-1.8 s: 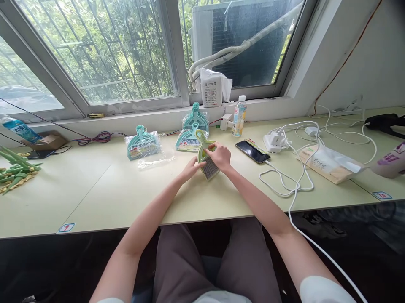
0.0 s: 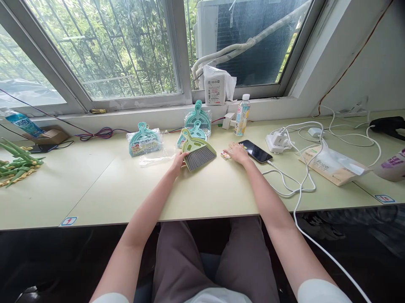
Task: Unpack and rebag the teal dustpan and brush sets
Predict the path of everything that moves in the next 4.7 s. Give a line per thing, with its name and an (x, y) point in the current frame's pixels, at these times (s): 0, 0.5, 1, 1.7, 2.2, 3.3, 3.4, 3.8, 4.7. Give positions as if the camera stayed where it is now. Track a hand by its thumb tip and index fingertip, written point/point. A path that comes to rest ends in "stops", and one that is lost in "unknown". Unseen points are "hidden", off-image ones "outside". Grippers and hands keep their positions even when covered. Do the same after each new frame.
printed label card: (228, 153) (228, 146) (202, 157) (200, 150) (202, 151) (203, 152) (201, 153) (201, 155) (204, 150)
clear plastic bag: (157, 159) (157, 159) (157, 159) (157, 159) (157, 159) (151, 159) (151, 159) (150, 158) (167, 124)
left hand: (189, 153)/(189, 152) (189, 153)/(188, 152) (195, 154)/(195, 152) (192, 154)/(188, 144) (193, 155)/(188, 144) (166, 157)/(168, 156) (166, 157)/(168, 154) (162, 158)/(165, 157) (166, 150)/(170, 137)
right hand: (225, 151)/(228, 147) (225, 143)/(225, 141) (192, 159)/(196, 147) (206, 147)/(211, 142) (204, 152)/(204, 148) (206, 153)/(206, 148) (205, 153)/(205, 149) (204, 154)/(203, 150) (205, 150)/(206, 146)

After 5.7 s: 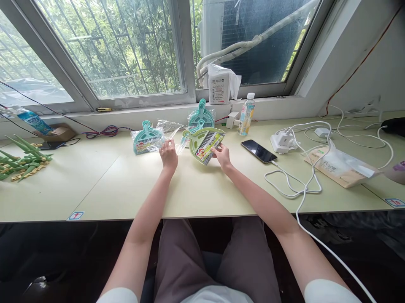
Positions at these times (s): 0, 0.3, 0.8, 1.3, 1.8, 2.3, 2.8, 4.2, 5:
printed label card: (210, 147) (204, 152) (208, 149) (206, 147) (207, 148) (206, 147) (205, 147) (208, 146) (209, 145)
clear plastic bag: (167, 136) (179, 137) (186, 138) (189, 132) (192, 136) (196, 137) (196, 137) (202, 137) (203, 137)
left hand: (171, 151)/(174, 139) (177, 151)/(182, 140) (192, 154)/(198, 144) (181, 143)/(166, 138) (197, 149)/(199, 144) (200, 152)/(203, 148) (189, 145)/(197, 142) (199, 152)/(201, 146) (201, 153)/(201, 147)

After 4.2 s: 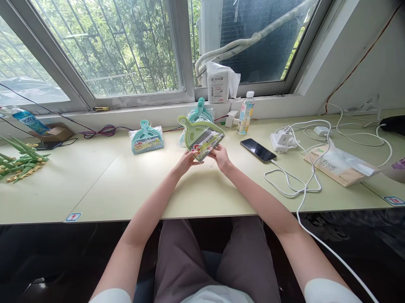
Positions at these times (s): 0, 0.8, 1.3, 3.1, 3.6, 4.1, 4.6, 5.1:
green dustpan and brush set: (202, 137) (203, 137) (203, 137) (194, 140) (197, 144) (202, 144) (201, 142) (199, 139)
printed label card: (208, 146) (208, 145) (207, 145) (197, 146) (201, 151) (203, 152) (203, 149) (200, 148)
clear plastic bag: (201, 136) (202, 137) (203, 137) (195, 144) (197, 145) (202, 146) (201, 143) (199, 141)
left hand: (198, 152)/(200, 146) (200, 152)/(200, 146) (200, 154)/(201, 147) (188, 152)/(189, 147) (192, 154)/(194, 152) (197, 157)/(200, 152) (194, 152)/(192, 150) (189, 148)/(187, 147)
right hand: (207, 146)/(210, 144) (208, 146)/(210, 144) (208, 146)/(210, 144) (223, 145)/(218, 137) (218, 143)/(214, 141) (216, 145)/(217, 136) (218, 145)/(218, 141) (209, 148)/(212, 142)

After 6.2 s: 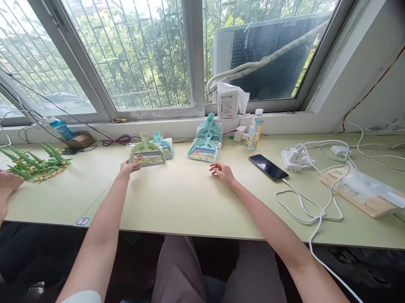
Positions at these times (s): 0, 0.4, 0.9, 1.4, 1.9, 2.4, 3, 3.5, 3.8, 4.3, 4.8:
green dustpan and brush set: (147, 151) (154, 149) (156, 149) (156, 150) (156, 150) (158, 150) (157, 148) (157, 149) (157, 149) (157, 147) (158, 145)
printed label card: (148, 159) (156, 155) (159, 156) (158, 158) (160, 158) (161, 158) (162, 155) (160, 156) (158, 157) (158, 154) (158, 152)
clear plastic bag: (147, 153) (154, 151) (157, 150) (156, 151) (156, 152) (158, 151) (158, 150) (158, 150) (158, 150) (158, 149) (158, 146)
teal dustpan: (203, 149) (203, 149) (203, 149) (199, 149) (193, 172) (199, 170) (202, 168) (204, 167) stops
teal hand brush: (203, 150) (203, 150) (203, 150) (207, 151) (208, 173) stops
clear plastic bag: (203, 151) (203, 151) (203, 151) (207, 152) (206, 175) stops
printed label card: (202, 157) (202, 157) (202, 157) (206, 158) (212, 180) stops
left hand: (145, 162)/(139, 159) (153, 161)/(145, 161) (153, 156)/(145, 150) (159, 164)/(160, 157) (163, 158)/(163, 155) (159, 161)/(159, 161) (159, 156)/(160, 157) (163, 159)/(163, 160) (166, 162)/(163, 160) (173, 159)/(169, 154) (172, 157)/(169, 152)
right hand: (214, 168)/(210, 167) (214, 170)/(210, 170) (219, 163)/(219, 159) (220, 157)/(219, 155) (225, 168)/(223, 166) stops

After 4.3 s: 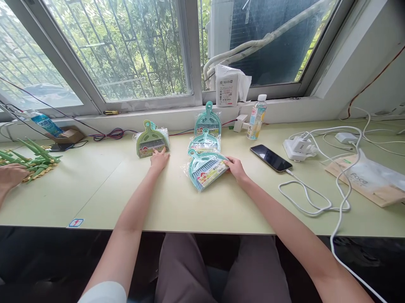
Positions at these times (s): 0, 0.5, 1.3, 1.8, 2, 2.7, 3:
teal dustpan: (206, 168) (206, 169) (209, 168) (212, 152) (211, 155) (217, 154) (217, 158)
teal hand brush: (206, 168) (206, 169) (209, 168) (213, 153) (211, 156) (218, 154) (218, 158)
clear plastic bag: (206, 170) (205, 171) (209, 169) (213, 154) (211, 157) (218, 156) (217, 160)
printed label card: (211, 174) (211, 175) (214, 174) (216, 161) (215, 165) (223, 161) (225, 164)
left hand: (169, 153)/(164, 148) (168, 151)/(165, 145) (163, 153)/(161, 150) (202, 149)/(203, 149) (202, 152)/(199, 148) (201, 156)/(208, 155) (199, 156)/(203, 158)
right hand: (224, 161)/(220, 159) (224, 161)/(220, 159) (225, 160)/(223, 157) (232, 155)/(231, 149) (230, 157)/(228, 150) (228, 153)/(232, 152) (229, 152)/(233, 150)

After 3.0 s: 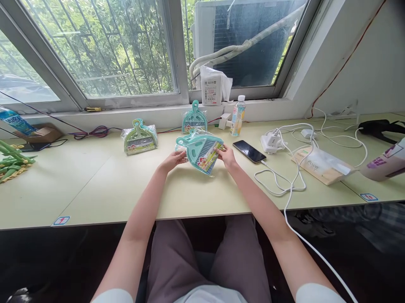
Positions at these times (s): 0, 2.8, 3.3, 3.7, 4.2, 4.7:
teal dustpan: (202, 152) (197, 162) (198, 173) (198, 173) (194, 178) (206, 165)
teal hand brush: (202, 152) (228, 150) (227, 168) (228, 159) (227, 153) (214, 170)
clear plastic bag: (202, 154) (145, 158) stops
printed label card: (209, 158) (253, 143) stops
left hand: (186, 152)/(190, 153) (189, 152)/(189, 153) (186, 156)/(183, 164) (189, 158)/(183, 166) (194, 161)/(189, 164) (203, 164)/(201, 171)
right hand: (213, 148)/(216, 145) (226, 138)/(222, 148) (222, 158)/(226, 158) (225, 150)/(228, 150) (224, 141)/(228, 143) (209, 161)/(213, 160)

